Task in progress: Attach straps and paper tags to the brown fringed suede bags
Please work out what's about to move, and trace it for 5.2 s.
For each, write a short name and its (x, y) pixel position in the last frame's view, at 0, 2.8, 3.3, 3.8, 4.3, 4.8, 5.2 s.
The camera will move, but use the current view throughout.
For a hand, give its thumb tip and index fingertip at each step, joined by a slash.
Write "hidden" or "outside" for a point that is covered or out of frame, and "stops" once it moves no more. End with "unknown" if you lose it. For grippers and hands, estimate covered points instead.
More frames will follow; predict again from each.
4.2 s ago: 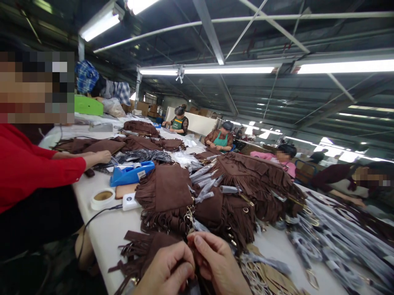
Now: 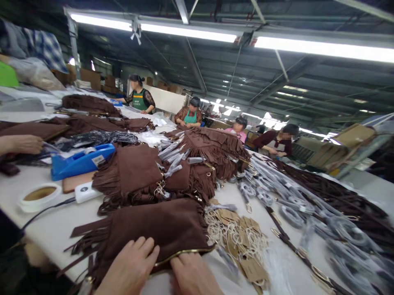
brown fringed suede bag: (151, 234) hidden (161, 234) stops
kraft paper tag with string: hidden hidden (232, 218) (235, 183) (222, 205) (174, 248) (172, 249)
right hand: (179, 271)/(176, 273) (245, 225)/(238, 224) (232, 216)/(228, 215) (232, 183)/(233, 186) (218, 207)/(215, 207) (136, 286)/(135, 262) (123, 262)/(125, 275)

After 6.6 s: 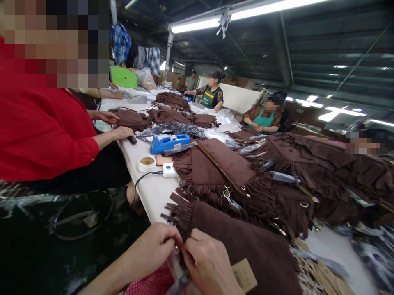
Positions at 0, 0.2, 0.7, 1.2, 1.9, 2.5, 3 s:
kraft paper tag with string: (244, 275) (243, 276) (245, 275) hidden hidden hidden (198, 256)
left hand: (170, 247)/(183, 253) (169, 250)/(182, 246) (170, 258)/(185, 253) (173, 236)/(181, 236) (180, 241)/(182, 243) (177, 238)/(176, 247) (184, 234)/(179, 237)
right hand: (190, 247)/(187, 255) (190, 249)/(186, 259) (190, 251)/(186, 259) (198, 256)/(183, 238) (188, 233)/(187, 245) (190, 232)/(188, 245) (202, 259)/(193, 242)

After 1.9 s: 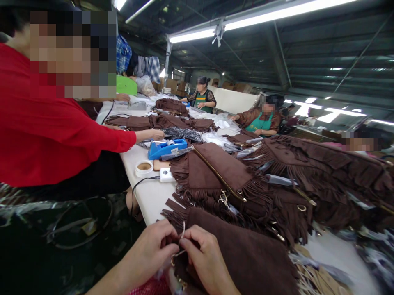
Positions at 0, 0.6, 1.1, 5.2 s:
brown fringed suede bag: (237, 254) (237, 254) (237, 254) (300, 149)
right hand: (183, 239)/(181, 252) (184, 238)/(182, 252) (196, 265)/(188, 248) (325, 125)/(317, 131)

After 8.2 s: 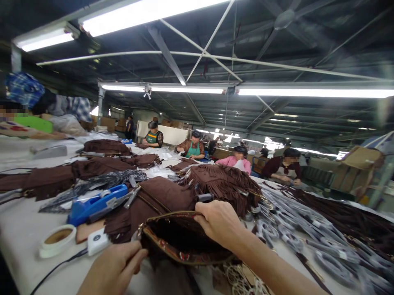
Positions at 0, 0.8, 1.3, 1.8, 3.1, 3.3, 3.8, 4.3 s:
brown fringed suede bag: (182, 250) outside (185, 278) (203, 253) (203, 253) (203, 253) (203, 253) hidden
brown strap with gold clasps: hidden outside outside outside (308, 233) (298, 227) (296, 216) outside
left hand: (147, 249)/(141, 265) (162, 270)/(174, 266) unknown
right hand: (198, 218)/(201, 221) (194, 274)/(195, 275) (233, 269)/(228, 273) outside (303, 239)/(304, 238) (293, 239)/(287, 236) (313, 230)/(311, 231) outside

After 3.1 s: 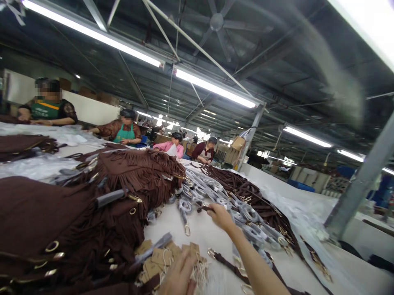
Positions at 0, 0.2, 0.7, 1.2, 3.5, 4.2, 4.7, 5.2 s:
brown strap with gold clasps: (208, 209) (198, 218) (199, 203) (256, 256) hidden hidden hidden hidden
bunch of brown straps with gold clasps: (237, 271) (237, 271) (237, 271) (237, 271) hidden (235, 182) (242, 189) (242, 189)
left hand: (183, 278)/(194, 250) (186, 254)/(185, 219) (160, 232)/(166, 208) (152, 242)/(156, 244) unknown
right hand: (205, 214)/(206, 212) (195, 226)/(191, 224) (211, 209)/(209, 211) (253, 258)/(254, 255) unknown

